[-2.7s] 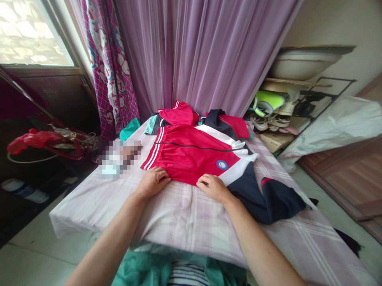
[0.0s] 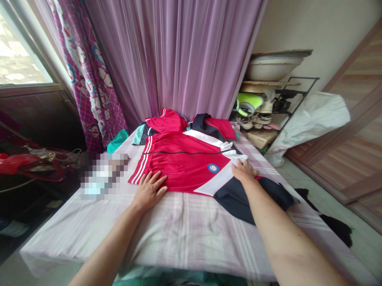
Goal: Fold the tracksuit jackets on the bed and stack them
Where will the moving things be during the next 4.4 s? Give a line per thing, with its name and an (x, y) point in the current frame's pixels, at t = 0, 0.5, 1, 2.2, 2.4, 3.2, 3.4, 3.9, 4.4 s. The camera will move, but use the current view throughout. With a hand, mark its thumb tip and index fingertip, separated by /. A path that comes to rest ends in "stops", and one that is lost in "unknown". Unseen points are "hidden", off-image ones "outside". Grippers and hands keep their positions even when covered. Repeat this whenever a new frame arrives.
right hand: (231, 162)/(235, 160) (223, 167)/(227, 162) (222, 171)/(223, 167) (222, 171)/(224, 166) (216, 167)/(217, 161) (217, 157)/(220, 153) (217, 158)/(221, 154) (231, 158)/(237, 158) (240, 159)/(247, 160)

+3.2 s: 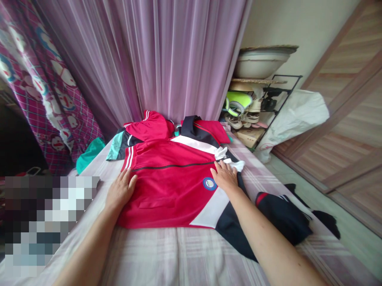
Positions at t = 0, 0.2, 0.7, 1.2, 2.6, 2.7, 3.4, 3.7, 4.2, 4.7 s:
left hand: (134, 177)/(131, 169) (127, 181)/(128, 174) (125, 189)/(128, 182) (120, 190)/(122, 184) (121, 189)/(123, 182) (121, 189)/(123, 182) (122, 189)/(124, 182) (121, 189)/(123, 182) (123, 189)/(124, 181) (124, 191)/(124, 181)
right hand: (213, 168)/(215, 162) (213, 169)/(216, 163) (229, 168)/(234, 166) (239, 169)/(245, 168) (235, 160)/(234, 161) (236, 160)/(236, 162) (229, 165)/(237, 167) (239, 167)/(239, 166) (218, 163)/(215, 155) (217, 165)/(216, 157)

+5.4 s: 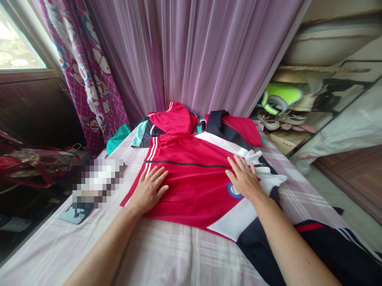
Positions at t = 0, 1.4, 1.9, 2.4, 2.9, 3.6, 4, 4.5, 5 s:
left hand: (165, 184)/(166, 173) (180, 220)/(182, 220) (181, 227)/(181, 228) (169, 204)/(168, 202) (165, 193)/(164, 196) (167, 184)/(168, 175) (168, 188)/(168, 176) (169, 192)/(170, 190) (167, 191)/(168, 192)
right hand: (227, 170)/(226, 159) (232, 225)/(229, 227) (240, 230)/(238, 234) (209, 207)/(202, 202) (194, 197)/(189, 187) (248, 184)/(251, 175) (251, 186)/(253, 177) (252, 187)/(252, 179) (277, 204)/(281, 201)

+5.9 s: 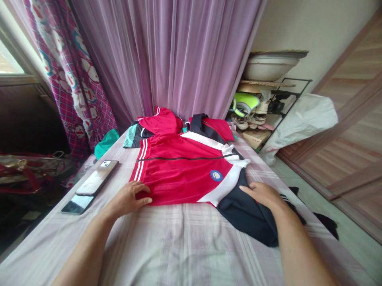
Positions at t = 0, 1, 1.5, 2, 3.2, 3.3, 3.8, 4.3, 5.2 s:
red, white and navy tracksuit jacket: (198, 167) (195, 156) (191, 154) (189, 157) (192, 168) (194, 168) (194, 169) (195, 166) (194, 170)
left hand: (152, 198)/(150, 194) (149, 161)/(149, 163) (152, 167)/(151, 163) (140, 167)/(137, 166) (140, 170)/(135, 171) (140, 172)/(135, 172) (133, 178)/(130, 178) (127, 176)/(126, 175) (131, 178)/(128, 175)

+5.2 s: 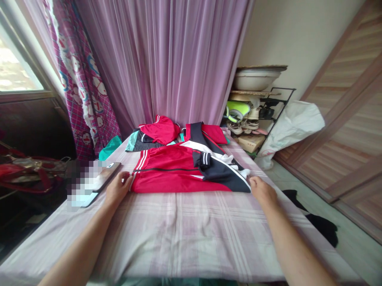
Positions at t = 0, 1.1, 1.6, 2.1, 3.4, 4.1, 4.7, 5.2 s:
left hand: (132, 176)/(129, 175) (132, 179)/(129, 174) (133, 178)/(129, 174) (133, 178)/(129, 173) (156, 184)/(156, 175) (139, 192)/(140, 180) (139, 190)/(140, 183) (138, 194)/(139, 191)
right hand: (251, 180)/(249, 182) (202, 161)/(205, 163) (200, 155)/(203, 157) unknown

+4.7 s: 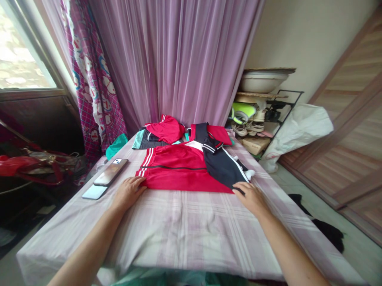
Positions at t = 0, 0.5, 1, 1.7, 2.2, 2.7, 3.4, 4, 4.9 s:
left hand: (147, 186)/(147, 179) (145, 189)/(147, 186) (166, 184)/(167, 176) (151, 180)/(149, 171) (149, 180)/(147, 172) (149, 180)/(147, 172) (161, 185)/(164, 178) (141, 178)/(139, 174) (158, 184)/(159, 178)
right hand: (235, 188)/(232, 187) (237, 191)/(236, 193) (194, 189)/(190, 182) (231, 186)/(227, 178) (232, 183)/(231, 178) (227, 184)/(227, 178) (215, 187)/(212, 179) (233, 184)/(229, 181) (224, 184)/(220, 180)

